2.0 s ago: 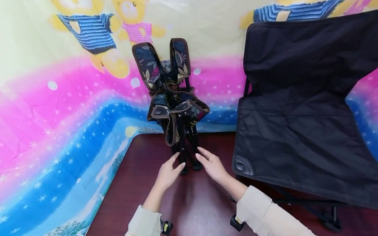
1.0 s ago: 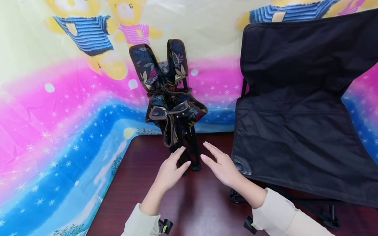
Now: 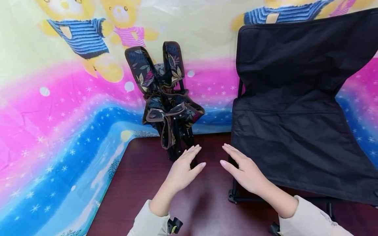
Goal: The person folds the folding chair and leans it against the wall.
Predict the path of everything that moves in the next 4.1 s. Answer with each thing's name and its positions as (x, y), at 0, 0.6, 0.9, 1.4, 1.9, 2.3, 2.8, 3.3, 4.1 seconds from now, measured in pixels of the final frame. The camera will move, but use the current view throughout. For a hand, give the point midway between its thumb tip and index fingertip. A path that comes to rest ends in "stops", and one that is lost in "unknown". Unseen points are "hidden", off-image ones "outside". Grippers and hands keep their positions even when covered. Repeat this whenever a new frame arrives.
left hand: (205, 156) (216, 157) (220, 158) (230, 161) (239, 166) (246, 171) (249, 173) stops
right hand: (224, 154) (242, 156) (256, 158) (279, 163) (295, 168) (313, 175) (336, 183) (355, 186) (369, 192)

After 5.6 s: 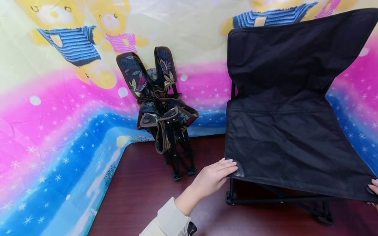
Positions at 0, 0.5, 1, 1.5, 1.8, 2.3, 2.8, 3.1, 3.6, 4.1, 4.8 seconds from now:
left hand: (236, 173) (237, 173) (237, 170) (237, 168) (238, 166) (240, 163) (241, 160) (241, 157) (244, 155) (246, 153) (248, 150)

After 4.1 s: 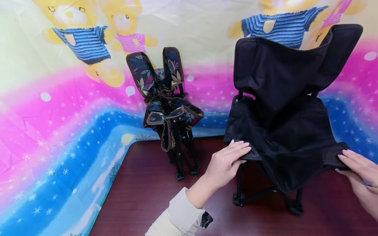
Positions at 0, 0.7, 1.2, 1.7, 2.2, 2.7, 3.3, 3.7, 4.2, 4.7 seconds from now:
right hand: (343, 158) (334, 154) (328, 151) (324, 149) (318, 145) (307, 143) (302, 144) (298, 144) (298, 144) (294, 143)

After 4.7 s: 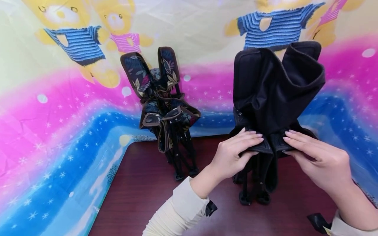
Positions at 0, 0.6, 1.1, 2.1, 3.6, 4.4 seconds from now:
left hand: (264, 145) (265, 145) (264, 144) (259, 145) (233, 162) (236, 176)
right hand: (291, 144) (287, 143) (288, 143) (290, 145) (293, 160) (285, 169)

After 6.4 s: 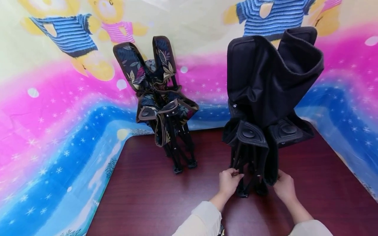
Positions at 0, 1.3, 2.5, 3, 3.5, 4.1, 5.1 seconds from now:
black folding chair: (266, 112) (258, 107) (246, 97) (243, 96) (241, 93) (239, 91) (239, 94)
left hand: (245, 174) (240, 165) (232, 151) (231, 146) (231, 142) (229, 140) (219, 154)
right hand: (272, 177) (266, 166) (254, 153) (252, 148) (250, 145) (250, 143) (252, 148)

